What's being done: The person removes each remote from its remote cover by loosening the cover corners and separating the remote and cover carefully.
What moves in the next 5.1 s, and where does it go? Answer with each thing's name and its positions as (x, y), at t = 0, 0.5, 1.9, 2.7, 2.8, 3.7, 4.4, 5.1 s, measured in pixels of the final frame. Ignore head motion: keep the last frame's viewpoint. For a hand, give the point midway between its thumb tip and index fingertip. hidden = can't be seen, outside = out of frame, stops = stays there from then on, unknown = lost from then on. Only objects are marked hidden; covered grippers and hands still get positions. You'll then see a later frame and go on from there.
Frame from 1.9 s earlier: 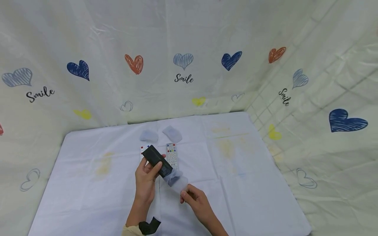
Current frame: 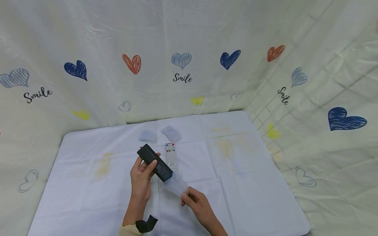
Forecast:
black remote control: (155, 163) (142, 157) (146, 169) (149, 170) (149, 171) (153, 168) (162, 166) (179, 175)
translucent remote cover: (177, 186) (179, 193) (187, 126) (192, 127) stops
left hand: (157, 155) (143, 149) (147, 161) (150, 162) (150, 162) (155, 160) (171, 166) (186, 179)
right hand: (187, 199) (187, 203) (193, 132) (196, 133) (197, 133) (198, 145) (194, 166) (186, 172)

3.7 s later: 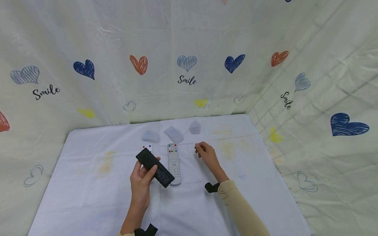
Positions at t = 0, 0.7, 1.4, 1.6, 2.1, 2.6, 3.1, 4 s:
black remote control: (155, 168) (165, 166) (181, 175) (183, 175) (186, 174) (192, 169) (200, 162) (200, 159)
left hand: (158, 160) (174, 166) (188, 179) (188, 182) (189, 180) (190, 169) (200, 164) (202, 161)
right hand: (201, 147) (196, 167) (188, 173) (188, 170) (193, 166) (200, 162) (207, 156) (209, 152)

